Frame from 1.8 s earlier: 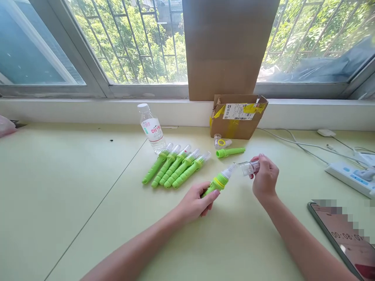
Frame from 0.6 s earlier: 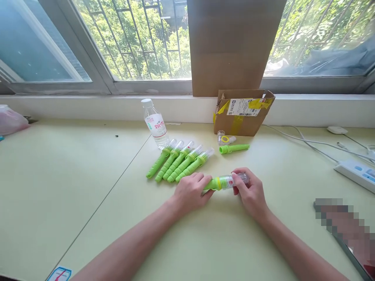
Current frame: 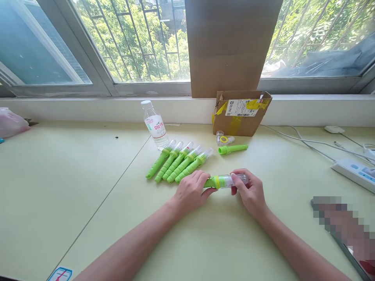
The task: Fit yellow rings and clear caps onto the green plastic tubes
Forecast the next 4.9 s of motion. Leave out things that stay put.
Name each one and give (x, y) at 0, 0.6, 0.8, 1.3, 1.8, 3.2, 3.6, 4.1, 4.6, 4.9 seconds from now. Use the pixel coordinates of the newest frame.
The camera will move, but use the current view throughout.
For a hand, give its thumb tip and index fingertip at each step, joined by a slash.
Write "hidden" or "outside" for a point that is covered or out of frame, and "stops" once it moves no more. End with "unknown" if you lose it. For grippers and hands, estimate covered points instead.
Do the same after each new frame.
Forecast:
clear plastic cap: (232, 180) (232, 187) (231, 188) (228, 187) (229, 186) (232, 187) (232, 189) (231, 182) (229, 181) (229, 179)
left hand: (215, 188)/(209, 181) (203, 186)/(211, 178) (199, 186)/(207, 182) (208, 192)/(210, 184) (208, 187)/(210, 186) (207, 181)/(212, 178) (205, 182)/(210, 183) (209, 181)/(211, 179) (211, 183)/(207, 177) (212, 186)/(205, 184)
right hand: (232, 176)/(231, 178) (228, 181)/(228, 187) (223, 186)/(222, 182) (218, 192)/(218, 181) (219, 190)/(219, 181) (223, 190)/(223, 181) (221, 193)/(221, 184) (224, 184)/(222, 176) (226, 182)/(222, 177) (226, 181)/(221, 176)

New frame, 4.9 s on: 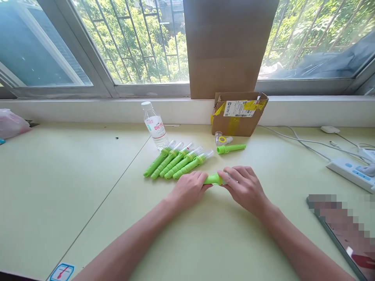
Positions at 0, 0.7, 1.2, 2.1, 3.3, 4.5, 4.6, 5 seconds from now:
green plastic tube: (207, 180) (205, 186) (208, 191) (211, 192) (212, 196) (212, 192) (211, 192) (211, 195)
left hand: (210, 184)/(204, 183) (202, 188)/(198, 191) (198, 192)/(198, 197) (198, 195)/(202, 199) (204, 202)/(205, 205) (204, 194)/(204, 195) (204, 193)/(204, 194) (214, 200)/(209, 204)
right hand: (224, 180)/(219, 175) (227, 180)/(219, 179) (235, 188)/(229, 191) (237, 189)/(230, 190) (238, 188)/(233, 192) (240, 191)/(233, 193) (240, 192)/(233, 193) (230, 176)/(227, 181)

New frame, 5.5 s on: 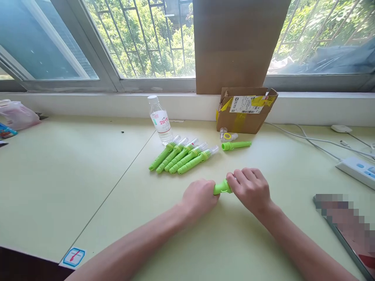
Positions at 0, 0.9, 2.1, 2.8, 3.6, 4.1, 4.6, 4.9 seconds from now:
green plastic tube: (215, 190) (216, 184) (204, 165) (205, 164) (202, 169) stops
left hand: (213, 192)/(210, 198) (211, 186)/(210, 189) (200, 174)/(211, 162) (210, 175)/(216, 169) (219, 185)/(223, 181) stops
right hand: (233, 172)/(234, 179) (241, 177)/(235, 181) (233, 174)/(227, 164) (232, 175)/(226, 166) (233, 149)/(231, 144) (228, 143)/(224, 143) (226, 143)/(223, 143) (224, 142)/(222, 144)

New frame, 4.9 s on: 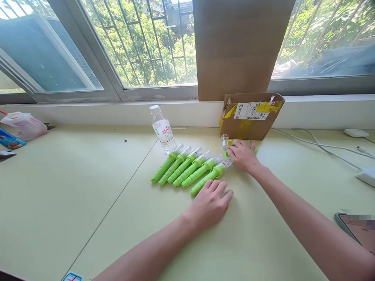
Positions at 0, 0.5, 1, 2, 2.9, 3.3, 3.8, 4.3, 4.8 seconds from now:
green plastic tube: (241, 153) (241, 153) (241, 153) (243, 155) (247, 158) (252, 175) (241, 194) stops
yellow ring: (230, 143) (232, 144) (235, 145) (226, 198) (227, 191) (225, 182) (229, 187) (230, 186) (233, 189)
left hand: (226, 198)/(229, 196) (226, 199)/(229, 197) (225, 199)/(229, 197) (225, 194)/(223, 204) (230, 196)/(227, 194) (224, 189)/(229, 185) (226, 192)/(233, 186) (225, 194)/(233, 182) (229, 199)/(233, 191)
right hand: (230, 149)/(227, 151) (228, 150)/(227, 157) (235, 145)/(237, 142) (240, 165)/(235, 159) (242, 162)/(239, 161) (242, 174)/(245, 165) (238, 197)/(233, 188) stops

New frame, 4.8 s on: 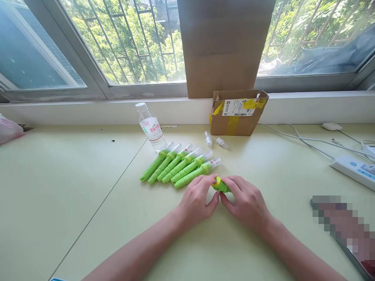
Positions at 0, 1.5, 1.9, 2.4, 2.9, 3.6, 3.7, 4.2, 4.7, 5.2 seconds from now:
green plastic tube: (227, 187) (232, 191) (234, 193) (237, 208) (224, 217) (207, 213) stops
yellow ring: (217, 183) (222, 185) (222, 184) (219, 186) (221, 183) (222, 185) (223, 185) (225, 192) stops
left hand: (217, 194)/(220, 185) (219, 195)/(221, 192) (221, 201)/(221, 192) (227, 200)/(216, 190) (224, 193)/(221, 183) (229, 201)/(224, 185) (229, 200)/(224, 186) (230, 210)/(229, 194) (233, 208)/(225, 191) (233, 207)/(223, 191)
right hand: (226, 190)/(221, 182) (229, 192)/(221, 178) (229, 192)/(223, 178) (225, 193)/(217, 180) (224, 189)/(222, 186) (225, 191)/(228, 192) (225, 191)/(228, 192) (222, 196)/(229, 197) stops

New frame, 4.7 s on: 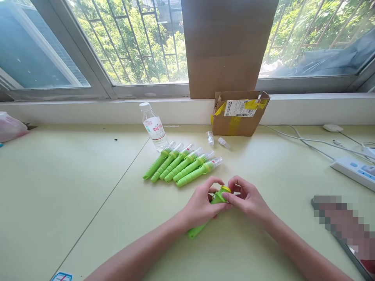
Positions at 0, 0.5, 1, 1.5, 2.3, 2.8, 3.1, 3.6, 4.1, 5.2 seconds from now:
green plastic tube: (208, 215) (207, 213) (206, 209) (205, 209) (206, 205) (218, 184) (218, 183) (216, 183) (216, 183) (218, 185)
yellow ring: (226, 189) (226, 190) (225, 187) (224, 188) (226, 186) (236, 175) (235, 175) (234, 176) (234, 175) (236, 177)
left hand: (234, 206)/(226, 190) (234, 205)/(225, 189) (227, 195)/(220, 184) (223, 191)/(219, 184) (224, 190)/(223, 183) (222, 194)/(217, 185) (220, 189)/(216, 186) (223, 188)/(213, 186) (221, 186)/(212, 185) (220, 182)/(214, 186)
right hand: (223, 194)/(230, 194) (223, 195)/(232, 196) (222, 201)/(230, 194) (222, 200)/(230, 195) (224, 199)/(230, 193) (229, 184)/(239, 180) stops

